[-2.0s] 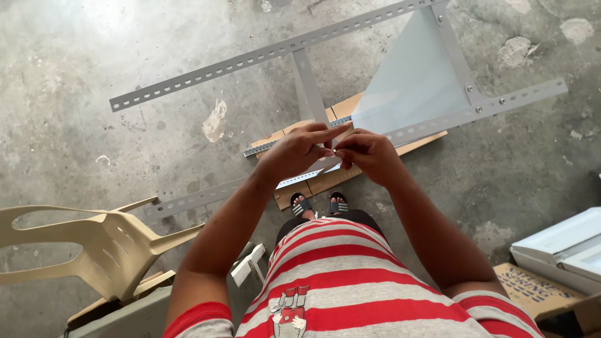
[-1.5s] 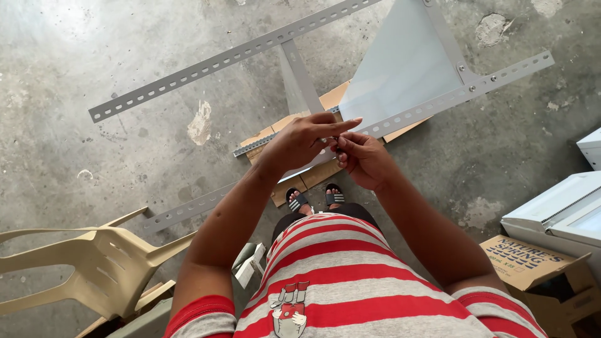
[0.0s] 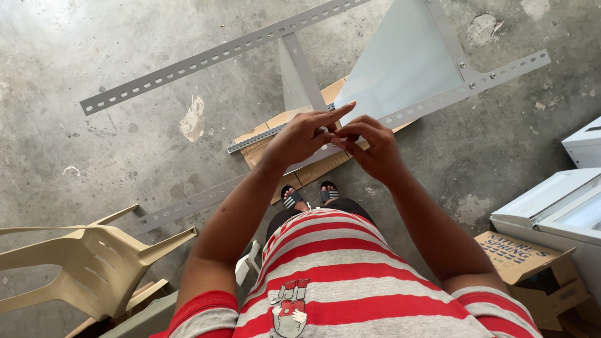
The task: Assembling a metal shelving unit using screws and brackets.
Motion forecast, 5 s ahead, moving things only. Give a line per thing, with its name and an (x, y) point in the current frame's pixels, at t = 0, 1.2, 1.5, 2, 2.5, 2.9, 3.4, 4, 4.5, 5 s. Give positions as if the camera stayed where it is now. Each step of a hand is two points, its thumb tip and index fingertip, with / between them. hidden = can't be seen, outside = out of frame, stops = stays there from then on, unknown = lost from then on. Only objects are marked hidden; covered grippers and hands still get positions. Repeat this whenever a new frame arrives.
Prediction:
gray metal shelving unit: (346, 83) (343, 73) (346, 67) (350, 62) (352, 60) stops
left hand: (342, 140)/(355, 102) (316, 139)/(313, 102) (314, 133)/(317, 98) (322, 133)/(327, 89) (325, 132)/(330, 89) (326, 133)/(334, 91) (327, 135)/(336, 94) stops
right hand: (338, 141)/(339, 130) (335, 152)/(333, 152) (328, 126)/(319, 127) (331, 125)/(319, 124) (325, 127)/(317, 125) (326, 129)/(315, 127) (332, 130)/(318, 127) (328, 130)/(316, 127) stops

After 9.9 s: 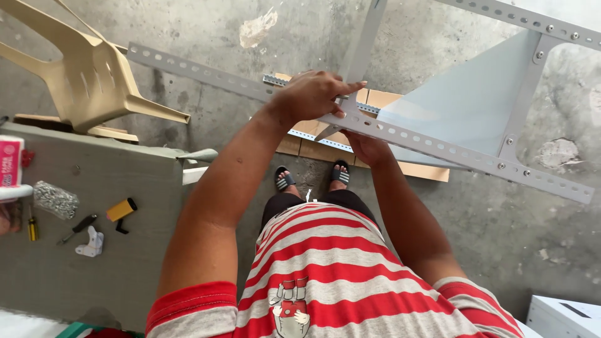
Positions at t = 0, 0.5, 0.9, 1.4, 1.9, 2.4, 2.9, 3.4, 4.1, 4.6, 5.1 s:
gray metal shelving unit: (408, 75) (423, 70) (332, 75) stops
small thin metal wrench: hidden hidden hidden hidden (178, 238) (174, 230) (173, 230) (168, 229) (170, 224) (165, 190) (234, 156)
left hand: (339, 114)/(366, 84) (336, 104)/(357, 74) (277, 132)/(283, 106) (188, 206)/(181, 188) (184, 249)/(186, 241) (172, 256)/(168, 245) (164, 259)/(160, 245) (163, 257)/(161, 243) (164, 256)/(161, 242) (147, 210)/(136, 190) (209, 172)/(204, 145)
right hand: (352, 125)/(344, 111) (376, 119)/(372, 117) (339, 144)/(340, 139) (194, 229)/(184, 216) (186, 241)/(185, 236) (174, 225)/(170, 222) (175, 222)/(173, 219) (171, 220)/(166, 216) (176, 217)/(173, 214) (154, 206)/(156, 205) (214, 168)/(213, 167)

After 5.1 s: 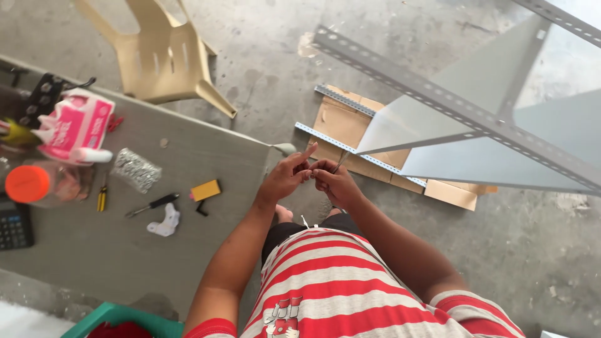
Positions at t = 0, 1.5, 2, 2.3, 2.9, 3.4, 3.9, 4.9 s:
small thin metal wrench: (341, 161) (424, 158) (438, 156) (445, 152) (435, 151) (427, 150) (426, 149) (487, 121)
left hand: (311, 174)/(315, 143) (400, 127)/(434, 92) (411, 139)/(446, 108) (413, 131)/(450, 96) (427, 116)/(477, 95) (425, 110)/(472, 92) (427, 107)/(476, 89) (441, 105)/(496, 86)
right hand: (316, 170)/(313, 169) (408, 142)/(403, 137) (413, 141)/(409, 136) (414, 136)/(414, 132) (415, 122)/(418, 122) (416, 119)/(418, 119) (417, 120)/(420, 121) (460, 113)/(461, 112)

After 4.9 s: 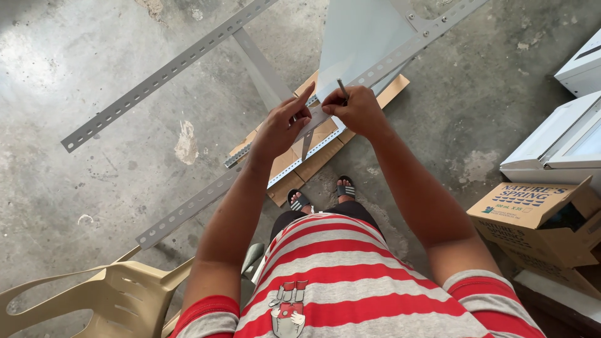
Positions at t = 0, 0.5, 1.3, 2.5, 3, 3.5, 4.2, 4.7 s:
gray metal shelving unit: (310, 70) (310, 70) (310, 70) (310, 70) (310, 70) (331, 55) (323, 55) (326, 54)
small thin metal wrench: (343, 90) (337, 92) (332, 98) hidden hidden hidden (334, 96) (338, 94)
left hand: (309, 123)/(314, 83) (311, 122)/(315, 83) (314, 123)/(319, 84) (333, 134)/(354, 98) (319, 113)/(336, 75) (325, 114)/(340, 73) (326, 112)/(339, 66) (326, 111)/(340, 67)
right hand: (325, 108)/(326, 105) (324, 106)/(326, 104) (326, 103)/(333, 103) (336, 132)/(336, 133) (339, 128)/(338, 125) (326, 114)/(323, 117) (325, 108)/(317, 116) (324, 109)/(319, 115)

